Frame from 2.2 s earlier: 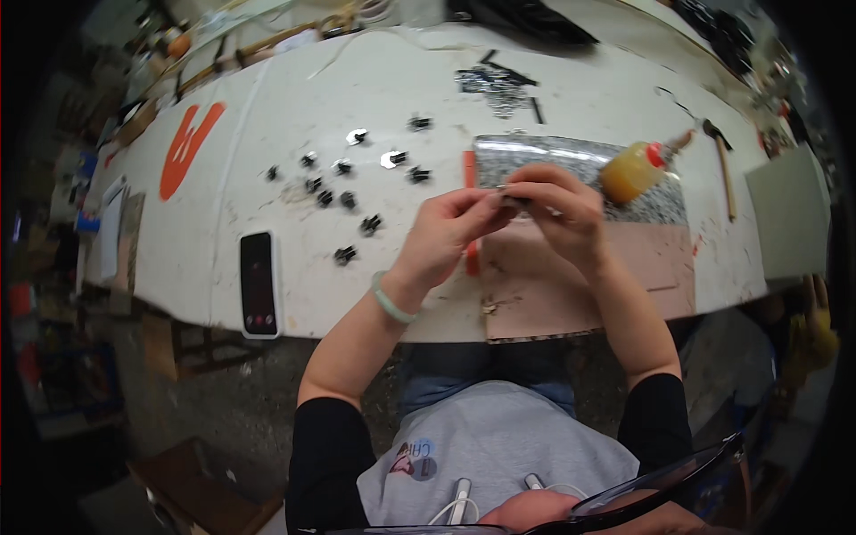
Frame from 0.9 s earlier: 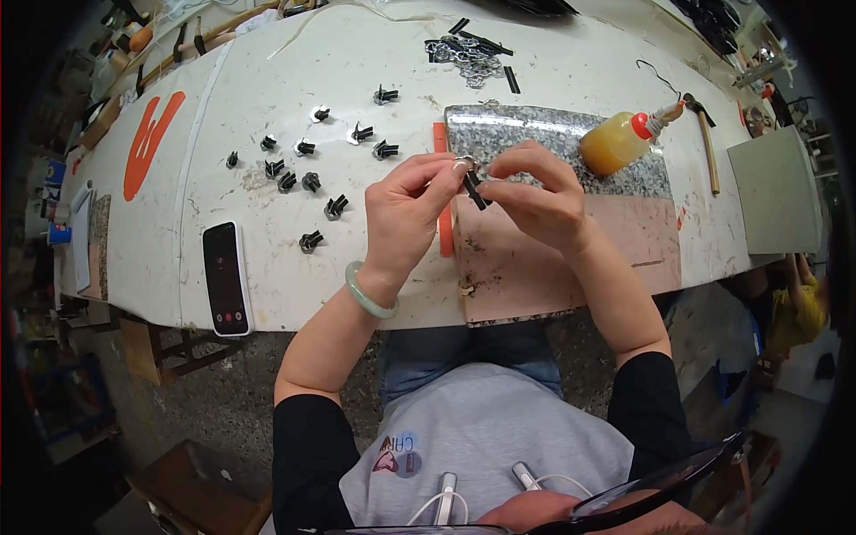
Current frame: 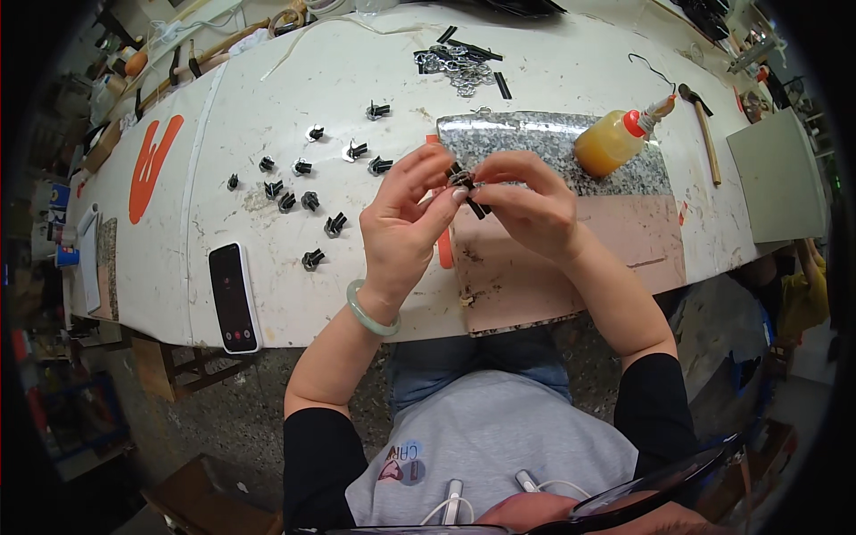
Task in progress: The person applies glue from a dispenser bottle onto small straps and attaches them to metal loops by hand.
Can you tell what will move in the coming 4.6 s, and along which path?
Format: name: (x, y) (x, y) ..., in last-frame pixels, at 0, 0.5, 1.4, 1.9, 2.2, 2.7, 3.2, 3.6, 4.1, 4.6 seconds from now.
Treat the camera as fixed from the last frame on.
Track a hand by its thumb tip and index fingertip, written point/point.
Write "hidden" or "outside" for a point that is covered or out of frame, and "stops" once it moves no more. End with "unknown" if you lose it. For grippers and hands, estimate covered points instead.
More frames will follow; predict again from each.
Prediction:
left hand: (457, 194)/(451, 160) (446, 190)/(447, 162) (453, 193)/(456, 175) (458, 192)/(469, 180) (458, 189)/(470, 180) (464, 197)/(466, 155) (454, 186)/(435, 153) (442, 190)/(415, 156) (445, 197)/(421, 157) (449, 199)/(436, 161)
right hand: (487, 197)/(479, 190) (486, 196)/(480, 192) (485, 195)/(478, 191) (483, 189)/(483, 174) (484, 179)/(483, 166) (481, 183)/(478, 170) (483, 168)/(479, 142) (475, 191)/(467, 169) (476, 181)/(467, 182) (480, 187)/(475, 191)

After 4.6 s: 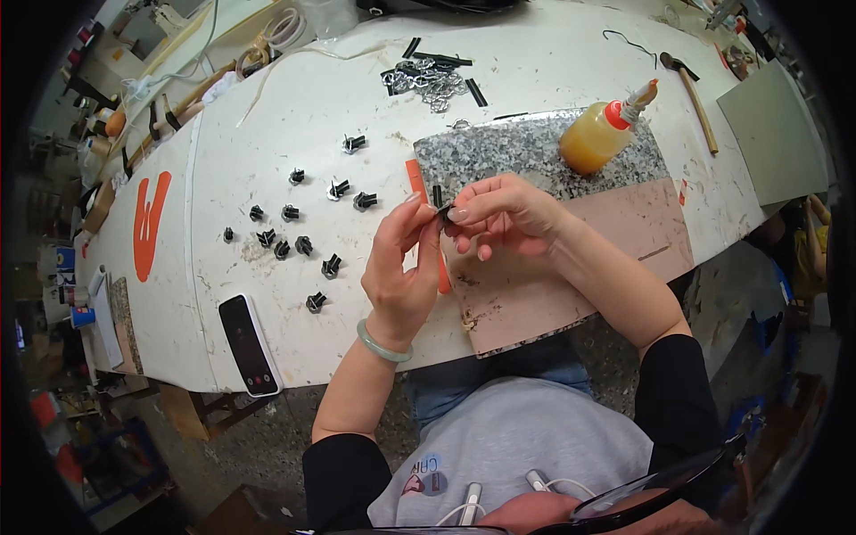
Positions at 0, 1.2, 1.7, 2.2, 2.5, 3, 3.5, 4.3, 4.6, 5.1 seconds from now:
glue bottle with red cap: (597, 135) (597, 135) (597, 135) (597, 135) (597, 135) (597, 135) (597, 135) (530, 211) (523, 212) (523, 208)
black strap on metal loop: (443, 210) (439, 212) (445, 211) (450, 213) (448, 230) (439, 206) (433, 218) (418, 196) stops
left hand: (431, 230)/(408, 198) (431, 232)/(406, 202) (433, 234)/(411, 197) (425, 220)/(415, 188) (427, 227)/(443, 213) (428, 217)/(424, 196) (423, 224)/(431, 219) (411, 208)/(422, 195) stops
right hand: (458, 215)/(456, 217) (451, 223)/(437, 199) (460, 206)/(450, 207) (462, 203)/(449, 181) (464, 214)/(441, 192) (450, 210)/(441, 192) (614, 162)/(646, 126) (535, 234)/(528, 176) (530, 232)/(522, 183) (534, 227)/(520, 179)

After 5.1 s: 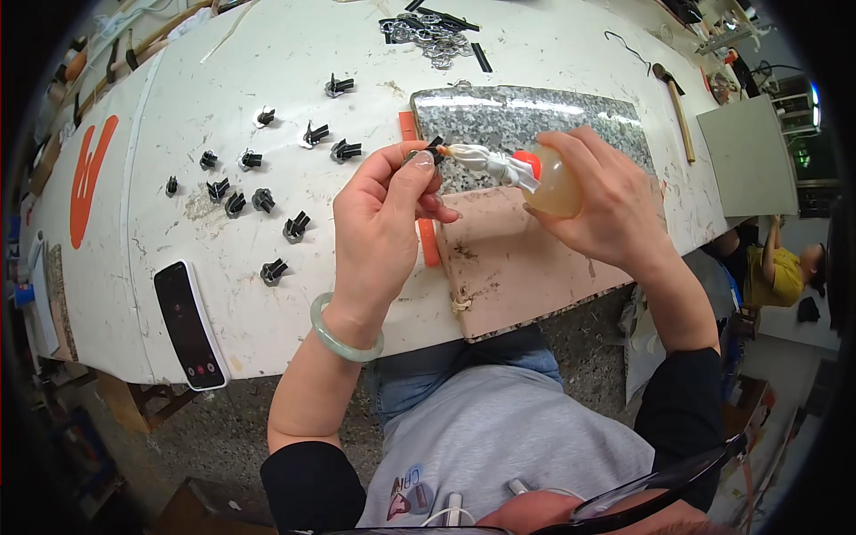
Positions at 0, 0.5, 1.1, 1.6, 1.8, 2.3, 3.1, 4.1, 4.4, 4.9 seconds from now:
glue bottle with red cap: (547, 178) (554, 174) (562, 174) (559, 184) (563, 174) (551, 181) (556, 180) (559, 181) (555, 174) (611, 153)
black strap on metal loop: (431, 150) (436, 157) (431, 157) (430, 150) (428, 150) (430, 154) (437, 162) (441, 163) (443, 160) (377, 130)
left hand: (419, 162)/(435, 152) (425, 164)/(441, 154) (416, 164)/(434, 154) (414, 160)/(433, 148) (414, 159)/(432, 147) (417, 162)/(436, 153) (422, 164)/(439, 160) (425, 165)/(438, 159) (427, 162)/(442, 156) (355, 145)/(362, 127)
right hand: (550, 201)/(550, 146) (559, 195)/(557, 138) (567, 197)/(567, 141) (568, 201)/(568, 143) (568, 199)/(570, 141) (559, 200)/(560, 143) (563, 204)/(563, 149) (560, 207)/(563, 151) (556, 196)/(558, 142) (590, 182)/(618, 110)

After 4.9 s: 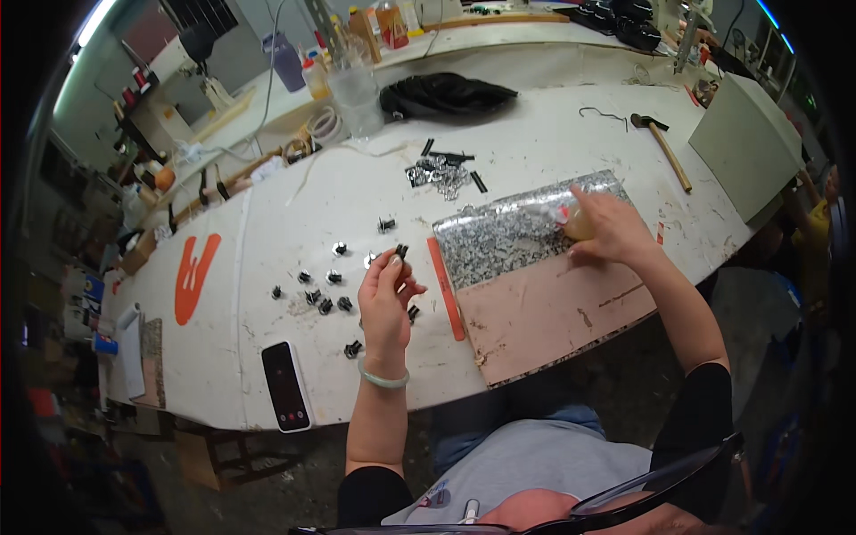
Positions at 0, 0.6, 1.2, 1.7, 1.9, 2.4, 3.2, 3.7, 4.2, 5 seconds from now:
black strap on metal loop: (400, 253) (298, 241) (298, 298) stops
small black strap: hidden hidden hidden hidden hidden (415, 161) (472, 231) (479, 220) (464, 230) (470, 260)
silver metal loop: hidden hidden hidden hidden hidden hidden (423, 183) (427, 186) (457, 250) (467, 257)
left hand: (394, 263)/(398, 251) (294, 248)/(293, 241) (292, 303)/(289, 303) (293, 246)/(291, 246) (399, 182)/(397, 181) (421, 162)/(413, 161) (421, 188)/(417, 180) (426, 191)/(422, 184) (459, 263)/(456, 250) (455, 260)/(463, 243)
right hand: (574, 249)/(578, 183) (509, 223)/(515, 150) (487, 269)/(472, 223) (522, 202)/(519, 174) (541, 183)/(541, 169) (517, 208)/(517, 198) (490, 241)/(487, 229) (495, 230)/(492, 218) (486, 233)/(475, 227) (483, 259)/(478, 256)

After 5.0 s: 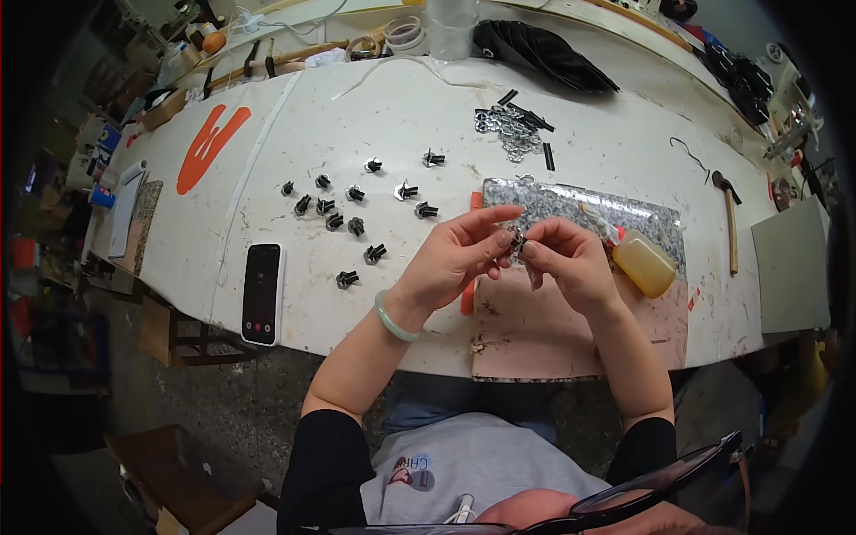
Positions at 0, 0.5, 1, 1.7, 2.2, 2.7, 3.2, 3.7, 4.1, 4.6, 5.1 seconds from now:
small black strap: (518, 241) (511, 247) (519, 256) (510, 254) (514, 261) (520, 259) (514, 263) (521, 266) (522, 257) (533, 246) hidden
left hand: (501, 235)/(517, 219) (506, 236)/(516, 225) (511, 244)/(516, 232) (499, 237)/(501, 222) (507, 246)/(511, 231) (506, 252)/(513, 233) (504, 242)/(508, 226) (509, 246)/(514, 232) (508, 248)/(516, 241) (509, 257)/(513, 258) (520, 239)/(521, 236)
right hand: (532, 247)/(526, 240) (527, 255)/(521, 234) (530, 262)/(525, 256) (532, 270)/(525, 261) (533, 264)/(531, 256) (536, 265)/(534, 258) (534, 266)/(529, 257) (537, 261)/(535, 254) (533, 257)/(531, 243) (532, 252)/(532, 243) (556, 217)/(546, 203)

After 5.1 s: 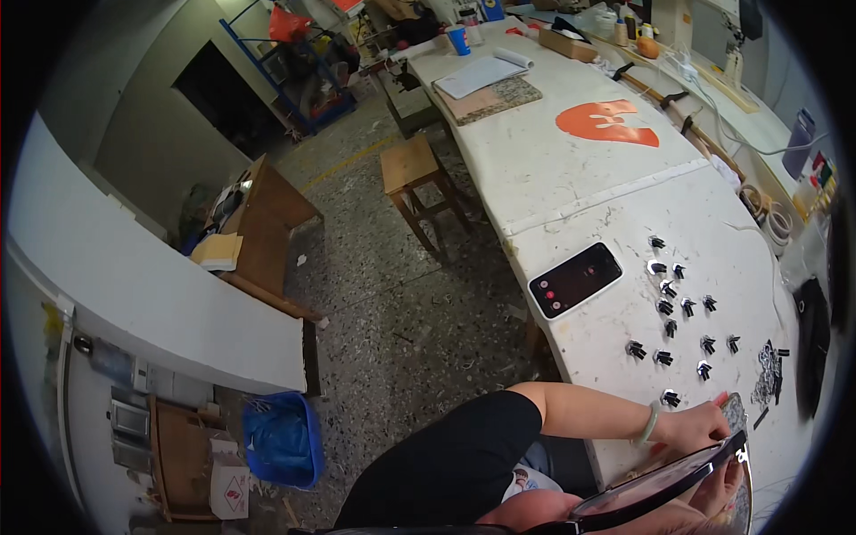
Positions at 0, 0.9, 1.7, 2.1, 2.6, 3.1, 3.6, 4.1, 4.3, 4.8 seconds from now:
small black strap: hidden hidden (715, 449) (718, 450) (719, 456) (715, 466) (722, 449) (715, 460) (715, 447) (724, 439)
silver metal loop: hidden hidden (713, 449) (711, 455) (710, 463) (709, 470) (719, 443) (711, 458) (710, 443) (720, 433)
left hand: (716, 451)/(716, 449) (710, 442)/(718, 435) (704, 449)/(713, 438) (702, 455)/(712, 447) (701, 459)/(714, 455) (716, 449)/(712, 456) (715, 443)/(726, 432) (709, 453)/(712, 452) (712, 442)/(711, 443) (721, 433)/(721, 435)
right hand: (725, 459)/(731, 444) (717, 454)/(722, 448) (718, 459)/(718, 456) (717, 462)/(731, 452) (720, 465)/(722, 454) (711, 473)/(732, 462) (714, 466)/(737, 448) (717, 472)/(738, 452) (735, 502)/(764, 490) (687, 528)/(727, 509)

